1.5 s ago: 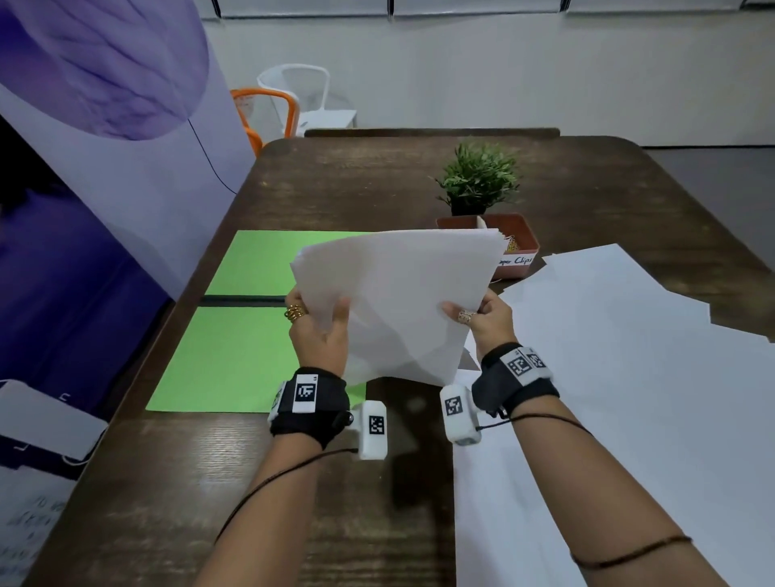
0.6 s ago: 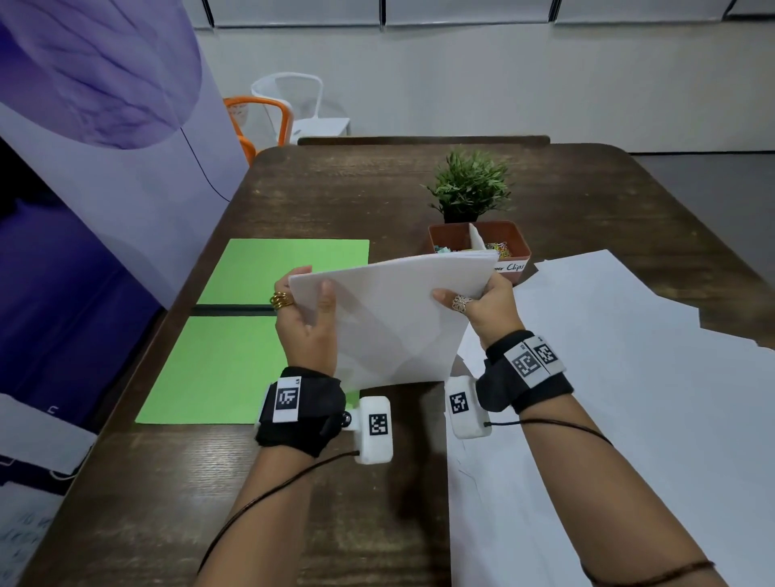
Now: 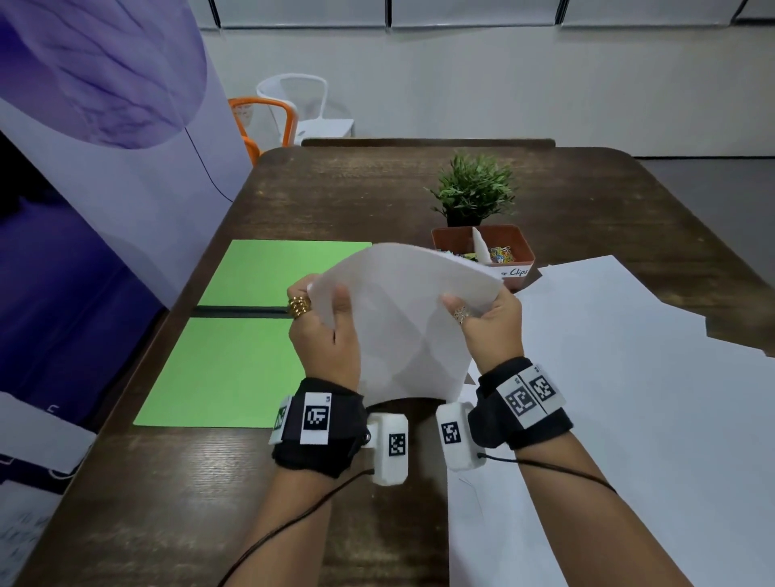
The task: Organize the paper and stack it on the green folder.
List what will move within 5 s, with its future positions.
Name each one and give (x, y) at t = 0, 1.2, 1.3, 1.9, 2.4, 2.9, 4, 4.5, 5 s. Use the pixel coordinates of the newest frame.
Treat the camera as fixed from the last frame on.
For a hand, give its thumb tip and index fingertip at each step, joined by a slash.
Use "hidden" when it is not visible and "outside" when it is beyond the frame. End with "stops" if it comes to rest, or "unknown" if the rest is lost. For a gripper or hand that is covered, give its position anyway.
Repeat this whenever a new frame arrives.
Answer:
stack of white paper sheets: (406, 322) (401, 328) (407, 321) (398, 321) (367, 303) (298, 373) (295, 402) stops
stack of white paper sheets: hidden hidden hidden hidden hidden hidden hidden (587, 518) (598, 529)
left hand: (338, 280)/(324, 280) (342, 292)/(325, 282) (340, 285)/(325, 273) (336, 328)/(309, 314) (307, 354)/(297, 327) (242, 391)/(238, 376) (529, 464)/(526, 415) (551, 453)/(487, 427) (570, 466)/(482, 442)
right hand: (443, 293)/(457, 272) (449, 286)/(468, 261) (456, 275)/(466, 262) (442, 323)/(471, 279) (425, 356)/(425, 329) (341, 394)/(354, 378) (606, 462)/(645, 435) (635, 480)/(650, 448) (649, 493)/(687, 452)

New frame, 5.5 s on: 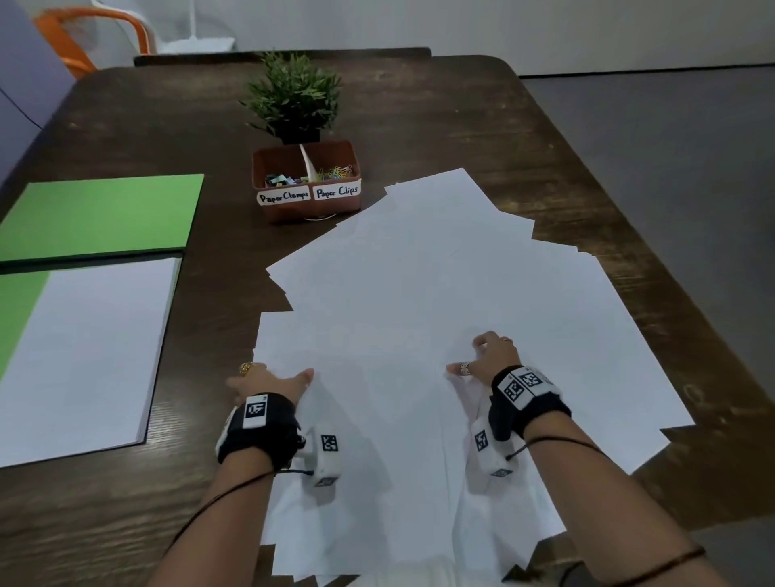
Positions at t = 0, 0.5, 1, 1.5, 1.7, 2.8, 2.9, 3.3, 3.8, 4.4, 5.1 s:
stack of white paper sheets: (375, 436) (381, 440) (382, 447) (405, 431) (409, 421) (381, 299) (390, 262) (391, 314) (388, 389) (370, 388) (382, 348)
left hand: (311, 372)/(265, 374) (312, 397)/(305, 390) (301, 362)/(307, 368) (353, 412)/(346, 395) (347, 386)/(340, 373) (345, 318)/(337, 285) (347, 301)/(341, 265) (323, 334)/(304, 302) (285, 384)/(276, 382) (292, 361)/(274, 372) (299, 358)/(286, 356)
right hand: (447, 367)/(476, 344) (454, 369)/(488, 358) (452, 385)/(493, 363) (458, 371)/(484, 351) (479, 379)/(494, 361) (469, 348)/(458, 359) (480, 315)/(445, 326) (508, 320)/(476, 304) (473, 379)/(487, 354) (452, 379)/(461, 358) (458, 377)/(465, 361)

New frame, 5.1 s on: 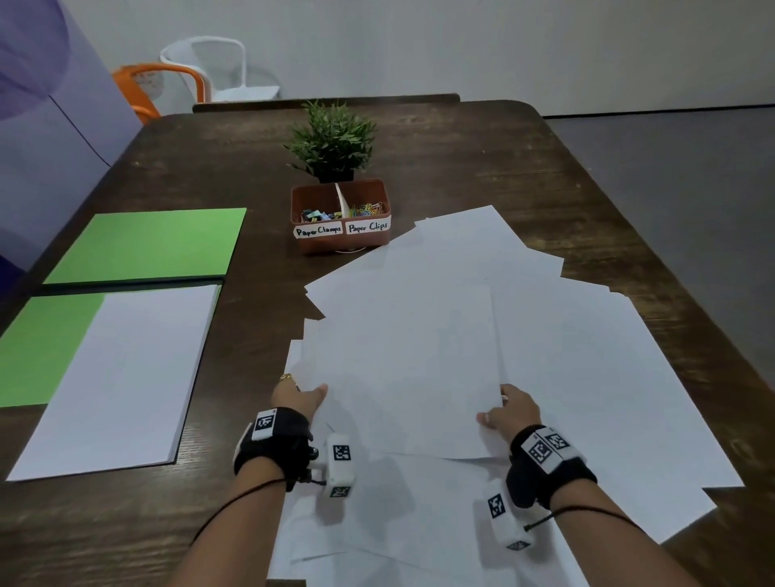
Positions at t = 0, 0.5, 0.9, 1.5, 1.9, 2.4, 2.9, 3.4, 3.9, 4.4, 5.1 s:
stack of white paper sheets: (406, 381) (388, 390) (396, 385) (391, 396) (384, 400) (385, 419) (382, 353) (384, 304) (391, 271) (404, 257) (392, 284)
left hand: (324, 387)/(312, 384) (313, 378)/(307, 376) (313, 373)/(311, 367) (312, 351)/(302, 373) (308, 358)/(304, 356) (311, 354)/(317, 371) (312, 330)/(304, 354) (295, 278)/(307, 282) (333, 302)/(328, 290) (348, 259)/(312, 241) (316, 260)/(287, 250)
right hand: (483, 415)/(490, 398) (454, 392)/(489, 381) (449, 365)/(481, 363) (446, 383)/(471, 349) (441, 400)/(447, 381) (439, 416)/(436, 398) (429, 347)/(437, 321) (437, 321)/(438, 307) (432, 328)/(448, 285) (444, 279)/(465, 251) (448, 265)/(456, 238)

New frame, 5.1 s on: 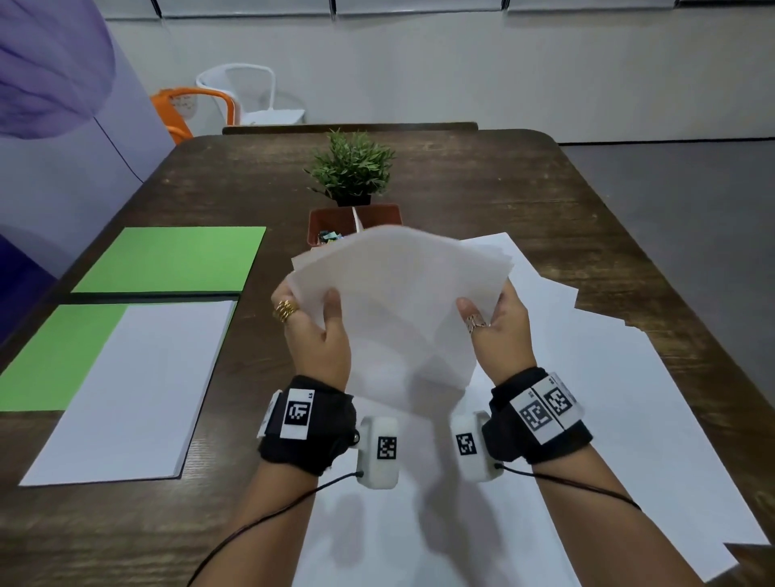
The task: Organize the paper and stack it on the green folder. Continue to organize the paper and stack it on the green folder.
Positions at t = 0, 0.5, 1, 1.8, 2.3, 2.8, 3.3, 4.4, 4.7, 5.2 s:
stack of white paper sheets: (402, 315) (417, 327) (426, 300) (414, 303) (241, 332) (160, 383) (148, 386) stops
left hand: (330, 288)/(302, 277) (361, 327)/(339, 314) (370, 345)/(357, 328) (359, 384)/(342, 370) (166, 408)/(159, 382) (60, 443)/(64, 430) (155, 417)/(142, 370) (331, 445)/(321, 442) (329, 434)/(315, 425) (334, 412)/(317, 397)
right hand: (458, 297)/(468, 272) (449, 337)/(464, 317) (458, 344)/(471, 321) (454, 402)/(454, 386) (292, 409)/(299, 381) (178, 449)/(199, 423) (279, 426)/(289, 408) (416, 495)/(485, 432) (418, 495)/(485, 433) (411, 459)/(447, 403)

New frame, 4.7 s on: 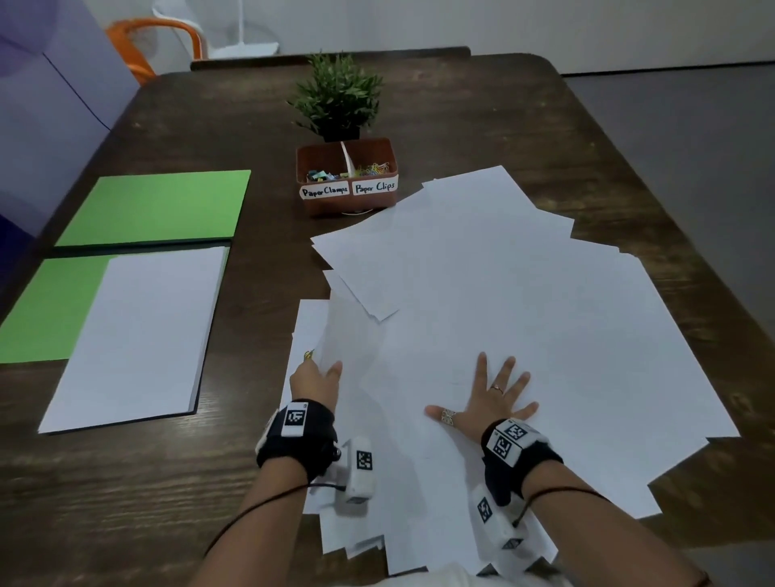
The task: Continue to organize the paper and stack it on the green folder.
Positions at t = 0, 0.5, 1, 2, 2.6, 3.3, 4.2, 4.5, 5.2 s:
stack of white paper sheets: hidden hidden hidden (439, 293) (470, 310) (487, 306) (471, 312) (443, 322) (437, 232)
left hand: (335, 364)/(320, 357) (338, 344)/(320, 332) (395, 311)/(382, 270) (415, 311)/(405, 302) (439, 332)/(456, 279) (422, 320)/(367, 291) (404, 329)/(364, 308) (398, 316)/(374, 314) (381, 231)/(381, 212)
right hand: (422, 411)/(483, 355) (415, 380)/(446, 330) (419, 365)/(449, 307) (422, 362)/(438, 310) (494, 330)/(528, 312) (583, 300)/(621, 274) (565, 288)/(592, 288) (480, 293)/(508, 293) (467, 259)/(477, 242)

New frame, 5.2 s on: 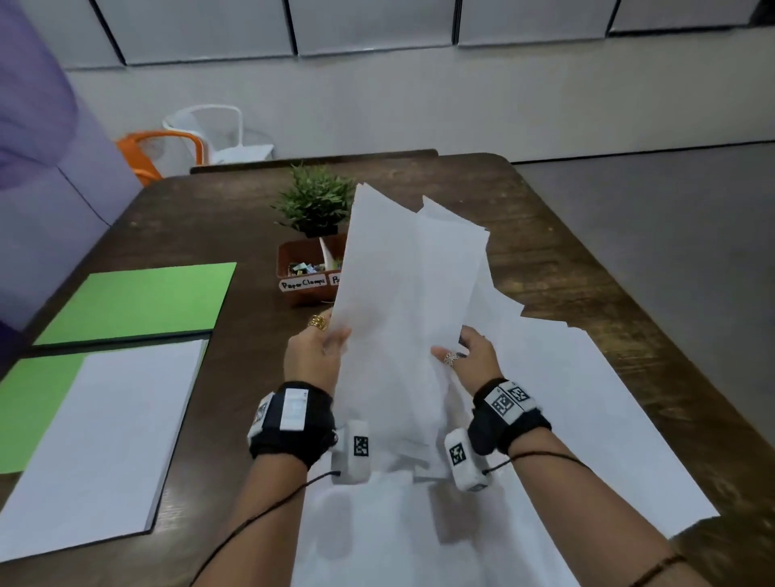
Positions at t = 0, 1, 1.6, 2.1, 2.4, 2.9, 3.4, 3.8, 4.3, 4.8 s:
stack of white paper sheets: (402, 327) (365, 281) (341, 366) (377, 330) (376, 304) (374, 341) (331, 329) (135, 401) (100, 435) (84, 444)
left hand: (347, 330)/(347, 312) (274, 303)/(270, 284) (333, 311)/(348, 296) (280, 313)/(302, 326) (306, 316)/(289, 299) (305, 318)/(284, 306) (276, 390)/(274, 375) (59, 448)/(43, 413) (27, 489)/(14, 452) (218, 437)/(217, 416)
right hand: (433, 350)/(443, 331) (429, 278)/(444, 259) (395, 341)/(393, 294) (426, 316)/(446, 284) (417, 315)/(434, 287) (424, 328)/(435, 303) (392, 403)/(389, 381) (193, 439)/(204, 418) (151, 472)/(172, 447) (338, 450)/(372, 413)

